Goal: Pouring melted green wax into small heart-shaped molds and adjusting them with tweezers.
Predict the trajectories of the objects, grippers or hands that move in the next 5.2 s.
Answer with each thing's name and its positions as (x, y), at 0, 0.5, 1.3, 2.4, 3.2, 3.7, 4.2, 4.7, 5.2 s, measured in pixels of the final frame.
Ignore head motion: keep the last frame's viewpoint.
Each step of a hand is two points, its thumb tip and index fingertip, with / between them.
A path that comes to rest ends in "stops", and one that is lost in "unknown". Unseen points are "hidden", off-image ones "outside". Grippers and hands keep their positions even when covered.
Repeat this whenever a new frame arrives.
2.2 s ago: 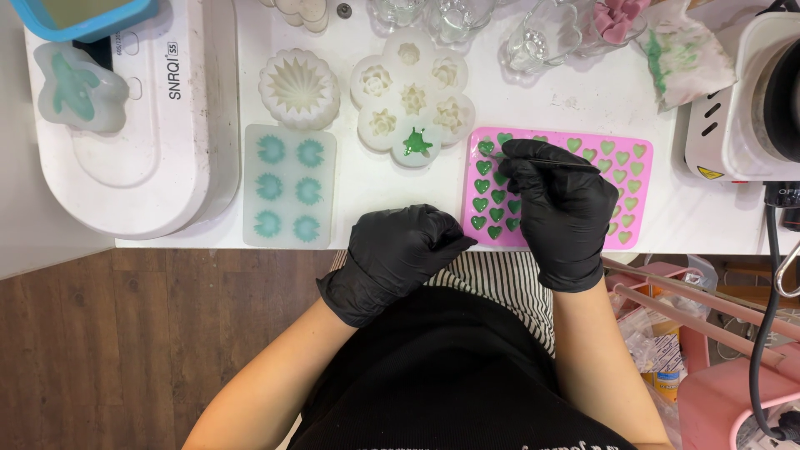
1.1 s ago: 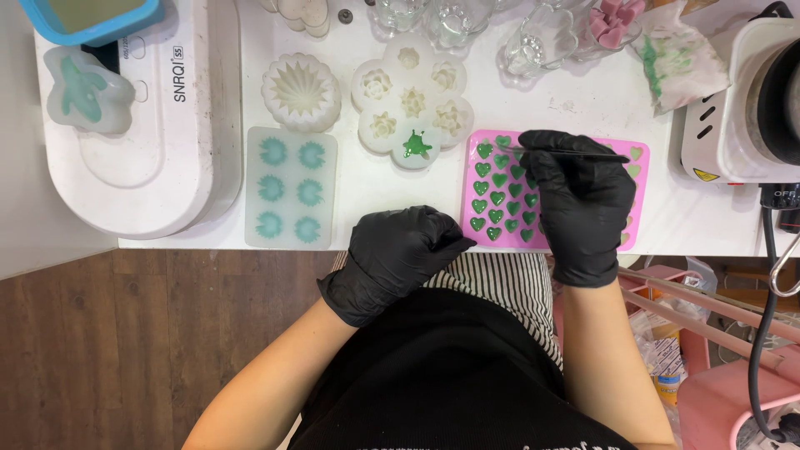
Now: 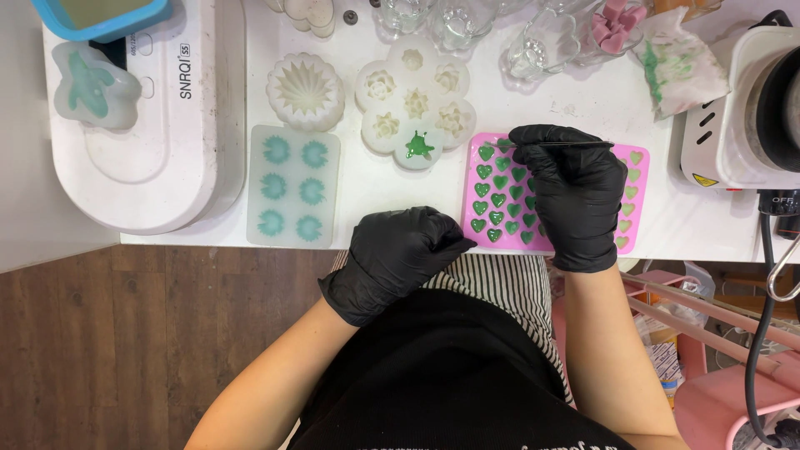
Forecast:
curved metal tweezers: (556, 145) (561, 133) (554, 129) (557, 159) (553, 184) (574, 229) (541, 252) (546, 256) (572, 227)
left hand: (467, 246)/(449, 241) (469, 247)/(447, 241) (468, 247)/(449, 240) (469, 247)/(447, 242) (470, 248)/(449, 243) (470, 247)/(447, 241) (470, 249)/(448, 242) (471, 250)/(450, 243) (462, 228)/(453, 228)
right hand: (526, 151)/(523, 135) (531, 141)/(530, 126) (527, 139)/(521, 125) (539, 170)/(531, 153) (531, 176)/(532, 171) (543, 219)/(551, 211) (535, 229)/(528, 219) (539, 241)/(531, 225) (540, 214)/(544, 213)

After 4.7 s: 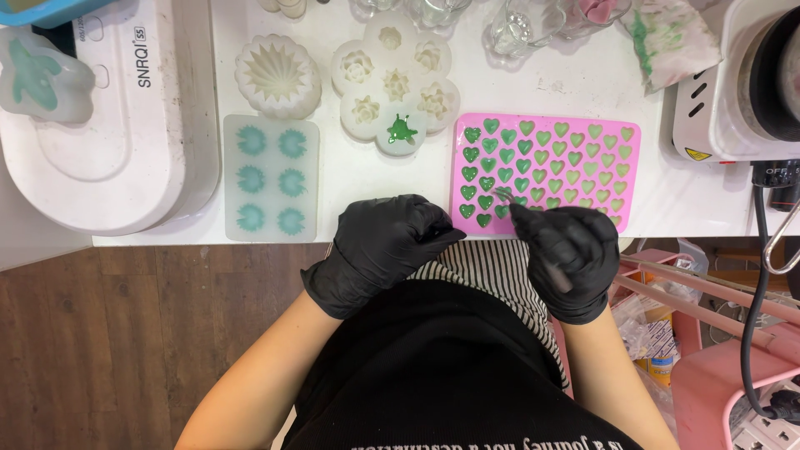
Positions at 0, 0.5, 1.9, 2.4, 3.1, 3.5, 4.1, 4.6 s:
curved metal tweezers: (535, 239) (559, 207) (551, 219) (557, 216) (564, 209) (554, 221) (544, 217) (551, 198)
left hand: (458, 237)/(437, 231) (448, 215)/(439, 216) stops
right hand: (528, 224)/(518, 208) (527, 197)/(530, 195) (520, 205)/(529, 199) (520, 205)/(530, 196) (527, 205)/(540, 195) (517, 210)/(532, 203) (511, 206)/(527, 200) (514, 188)/(530, 186)

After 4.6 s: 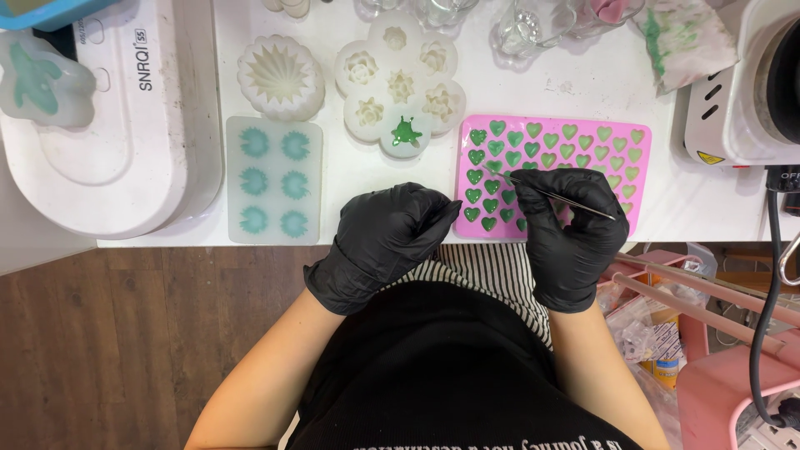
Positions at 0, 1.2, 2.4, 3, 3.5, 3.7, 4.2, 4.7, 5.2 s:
curved metal tweezers: (555, 196) (542, 185) (564, 209) (538, 239) (570, 201) (565, 193) (573, 185) stops
right hand: (518, 185)/(534, 184) (511, 181)/(528, 175) (537, 204)/(547, 201) (524, 220)/(521, 218) (539, 201)/(557, 190) (536, 197)/(564, 180) (543, 191)/(554, 173) (540, 195)/(553, 175) (542, 189)/(565, 172)

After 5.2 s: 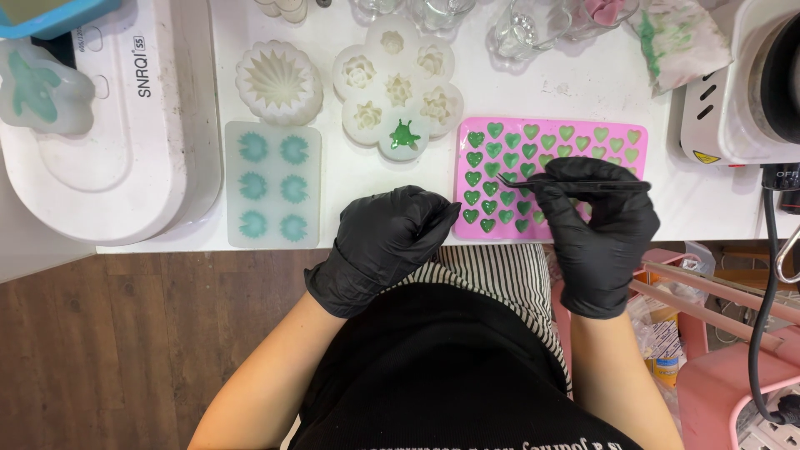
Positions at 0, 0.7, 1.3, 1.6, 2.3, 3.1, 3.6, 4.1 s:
curved metal tweezers: (575, 186) (539, 172) (547, 163) (538, 162) (555, 142) (540, 120) (532, 123) (551, 117)
right hand: (542, 189)/(564, 172) (508, 172)/(525, 162) (519, 171)/(533, 156) (512, 171)/(521, 157) (529, 149)/(539, 133) (508, 131)/(520, 115) (505, 136)/(509, 122) (516, 134)/(525, 114)

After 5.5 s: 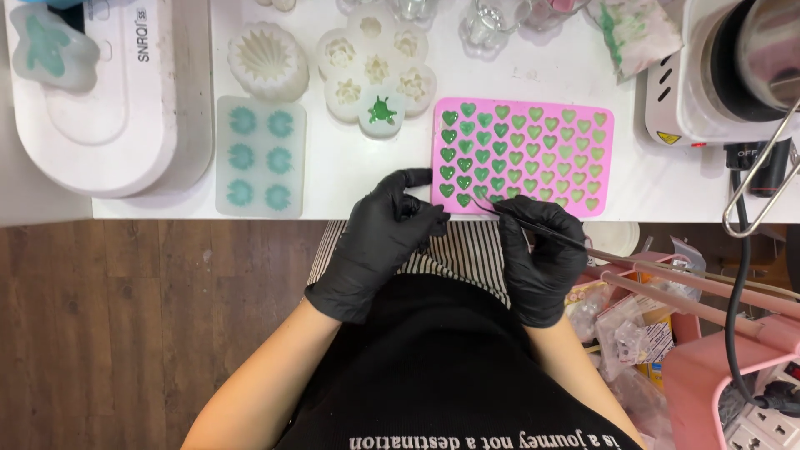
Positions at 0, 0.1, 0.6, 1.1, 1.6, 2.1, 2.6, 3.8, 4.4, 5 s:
curved metal tweezers: (534, 228) (525, 232) (500, 248) (526, 231) (517, 221) (570, 159) (530, 89) (502, 148) (501, 142) (497, 141)
left hand: (442, 212)/(437, 183) (441, 212)/(436, 181) (439, 204)/(436, 173) (438, 194)/(435, 161) (439, 186)/(437, 152) (426, 187)/(427, 163) (425, 169)/(426, 148) (431, 157)/(440, 121) (427, 157)/(440, 124) (424, 159)/(439, 123)
right hand: (506, 219)/(525, 207) (504, 223)/(520, 208) (490, 225)/(491, 221) (502, 211)/(510, 205) (506, 208)/(499, 194) (540, 163)/(560, 139) (506, 105)/(519, 81) (478, 143)/(492, 137) (481, 140)/(493, 131) (475, 142)/(488, 131)

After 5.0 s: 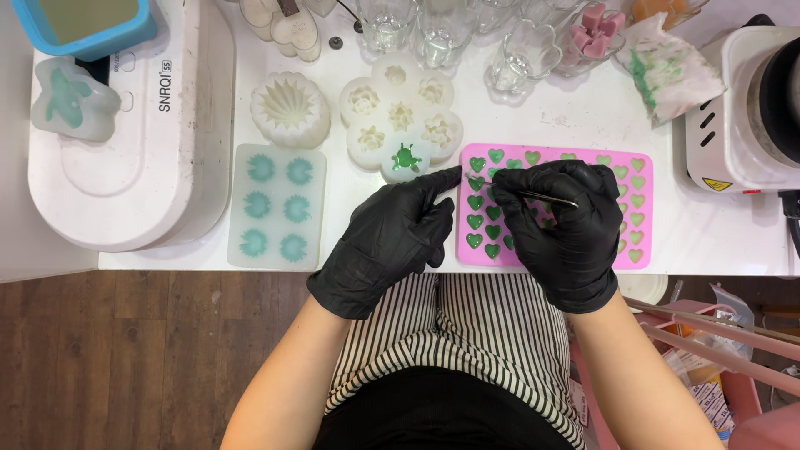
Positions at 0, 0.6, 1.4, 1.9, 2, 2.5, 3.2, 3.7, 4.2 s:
curved metal tweezers: (525, 193) (526, 197) (541, 183) (549, 169) (550, 168) (554, 165) (587, 179) outside outside
left hand: (450, 212)/(463, 174) (449, 212)/(465, 173) (448, 211)/(461, 173) (450, 209)/(465, 172) (449, 210)/(464, 173) (451, 211)/(467, 173) (454, 211)/(476, 169) (444, 200)/(455, 168) (422, 210)/(446, 168)
right hand: (501, 193)/(516, 183) (501, 192)/(513, 184) (516, 189)/(534, 170) (523, 180)/(530, 160) (525, 179)/(531, 159) (528, 178)/(533, 155) (557, 187)/(581, 182) outside outside

